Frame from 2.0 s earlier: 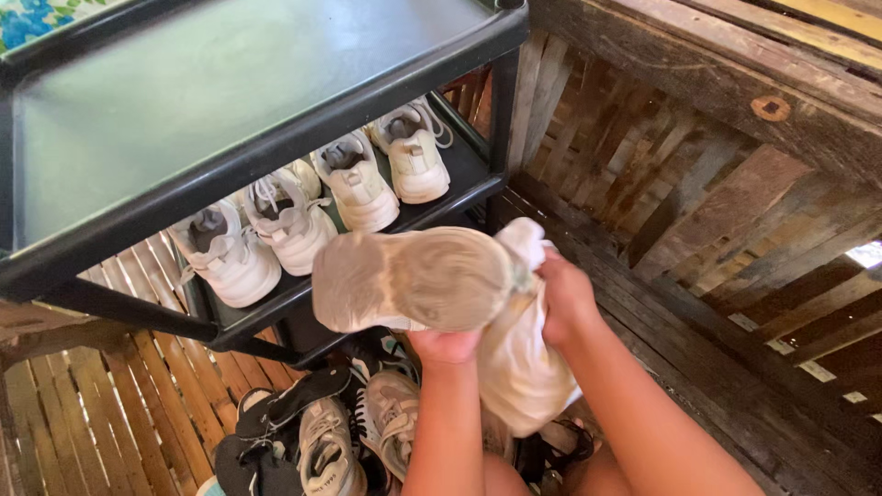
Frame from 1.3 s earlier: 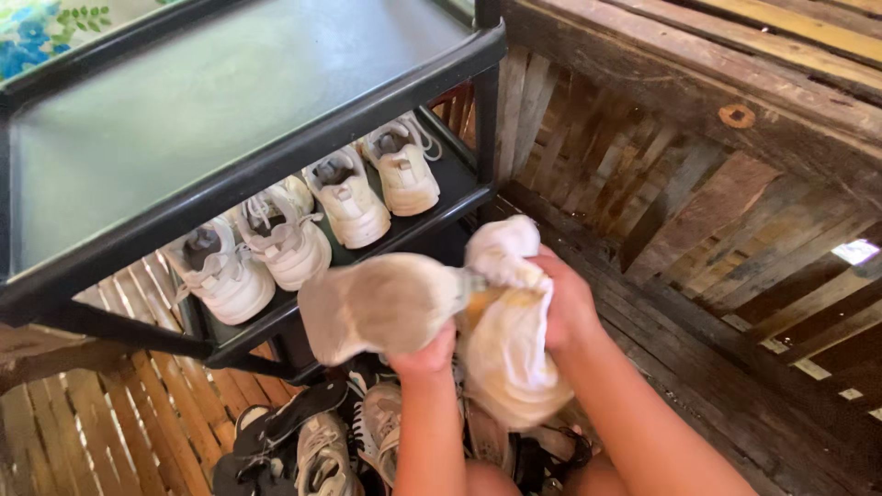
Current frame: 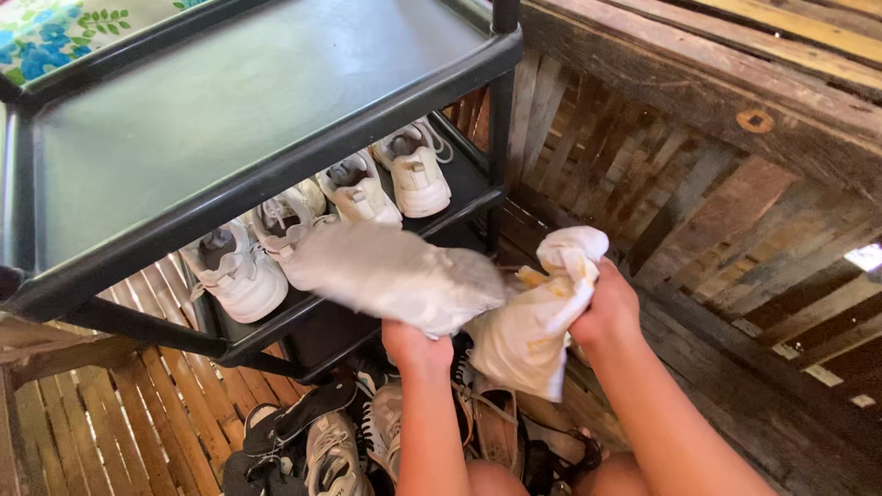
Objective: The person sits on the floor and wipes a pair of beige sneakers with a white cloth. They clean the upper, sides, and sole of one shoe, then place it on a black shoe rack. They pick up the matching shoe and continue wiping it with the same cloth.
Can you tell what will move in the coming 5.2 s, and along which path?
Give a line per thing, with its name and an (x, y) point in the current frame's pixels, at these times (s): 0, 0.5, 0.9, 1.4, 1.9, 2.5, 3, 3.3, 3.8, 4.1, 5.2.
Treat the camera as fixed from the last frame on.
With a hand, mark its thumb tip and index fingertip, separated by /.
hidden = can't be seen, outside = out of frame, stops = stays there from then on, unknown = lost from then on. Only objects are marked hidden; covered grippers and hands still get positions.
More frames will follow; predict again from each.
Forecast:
beige sneaker: (397, 277) (444, 264) (421, 253) (436, 268) (451, 278) (443, 292) (457, 289) (451, 289) (463, 285) (459, 285) (445, 260)
white cloth with yellow marks: (537, 317) (540, 299) (491, 318) (527, 354) (524, 349) (540, 336) (555, 336) (539, 331) (539, 329) (518, 342) (505, 302)
left hand: (389, 290)/(402, 266) (415, 273)/(428, 262) (405, 284)/(417, 257) (422, 282)/(444, 269) (480, 292)/(478, 280) (498, 305)/(496, 286) (504, 314)/(502, 303) (497, 310)/(496, 287) (493, 307)/(486, 279) (483, 306)/(484, 289) (411, 287)/(435, 260)
right hand: (594, 256)/(574, 245) (557, 256)/(556, 247) (499, 308)/(498, 298) (518, 273)/(513, 274) (526, 266)/(523, 261) (542, 264)/(536, 249) (547, 265)/(539, 246) (540, 270)/(532, 257) (559, 258)/(559, 242) (519, 280)/(521, 261) (491, 321)/(480, 309)

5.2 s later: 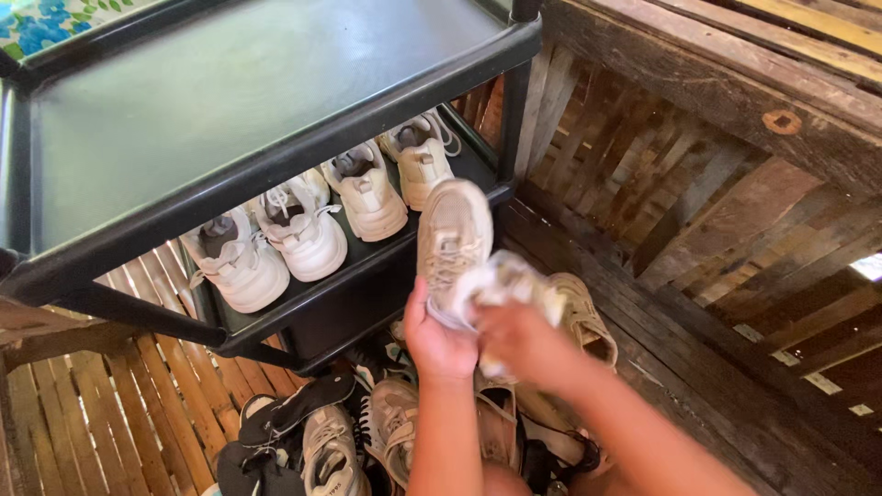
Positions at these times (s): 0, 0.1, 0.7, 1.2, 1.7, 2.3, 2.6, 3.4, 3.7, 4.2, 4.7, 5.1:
beige sneaker: (455, 251) (455, 253) (454, 256) (454, 262) (465, 250) (468, 244) (472, 240) (465, 245) (470, 245) (477, 245) (472, 241) (459, 259)
white cloth with yellow marks: (513, 296) (511, 363) (531, 366) (511, 362) (516, 341) (515, 315) (536, 357) (516, 336) (534, 334) (532, 345) (527, 330) (526, 323)
left hand: (420, 277)/(444, 251) (422, 275)/(449, 251) (424, 279)/(444, 256) (415, 284)/(441, 261) (431, 267)/(458, 247) (453, 263)/(467, 246) (444, 263)/(464, 249) (451, 266)/(464, 251) (447, 266)/(463, 246) (449, 264)/(468, 248) (442, 266)/(461, 249) (480, 262)/(486, 256)
right hand: (499, 315)/(488, 302) (493, 315)/(482, 304) (503, 301)/(490, 274) (500, 322)/(482, 308) (493, 286)/(485, 261) (515, 263)/(520, 244) (500, 288)/(494, 267) (508, 272)/(501, 260) (531, 265)/(523, 253) (515, 285)/(505, 274) (517, 273)/(507, 259) (538, 254)/(530, 243)

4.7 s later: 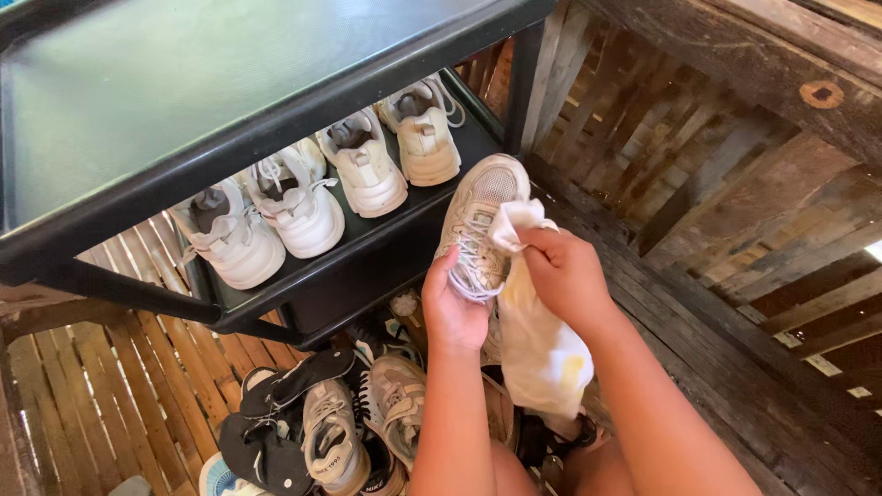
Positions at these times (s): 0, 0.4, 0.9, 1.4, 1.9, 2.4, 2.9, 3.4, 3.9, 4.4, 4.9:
beige sneaker: (481, 225) (467, 243) (470, 249) (462, 250) (468, 247) (473, 246) (472, 255) (470, 260) (491, 252) (489, 259) (483, 259)
white cloth with yellow marks: (537, 320) (537, 312) (553, 319) (536, 340) (536, 293) (541, 305) (547, 330) (561, 337) (567, 343) (569, 338) (565, 331)
left hand: (449, 251)/(469, 233) (489, 247)/(495, 240) (513, 274)/(512, 238) (509, 284)/(517, 262) (518, 270)/(519, 246) (513, 262)/(520, 255) (526, 283)/(529, 268) (526, 285)/(527, 258) (537, 301)/(539, 278) (533, 296)/(537, 274) (529, 293)/(532, 268)
right hand: (528, 259)/(517, 245) (551, 240)/(543, 227) (548, 245)/(536, 229) (521, 277)/(489, 265) (540, 243)/(544, 204) (563, 232)/(564, 208) (541, 250)/(529, 232) (524, 258)/(535, 254) (525, 261)/(540, 259) (544, 242)/(562, 243) (536, 245)/(554, 250)

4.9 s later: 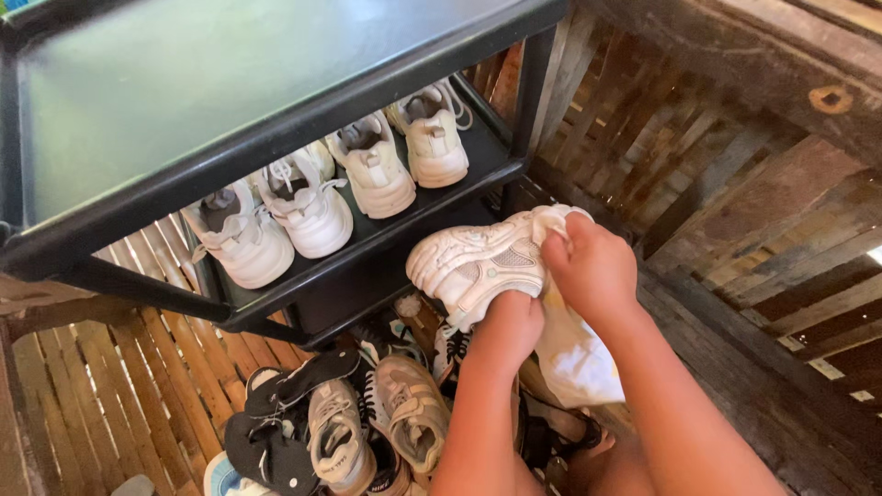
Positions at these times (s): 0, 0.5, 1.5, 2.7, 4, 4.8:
beige sneaker: (487, 262) (495, 256) (492, 258) (476, 263) (499, 276) (495, 278)
white cloth with yellow marks: (569, 333) (567, 344) (560, 326) (564, 343) (579, 350) (578, 360)
left hand: (532, 296)/(536, 270) (537, 295)/(541, 276) (518, 273)/(527, 273) (527, 285)/(526, 265) (537, 289)/(537, 259) (536, 304)/(533, 277)
right hand: (540, 247)/(558, 253) (529, 261)/(547, 264) (542, 227)/(562, 232) (530, 251)/(539, 254) (551, 254)/(562, 259) (531, 288)/(545, 281)

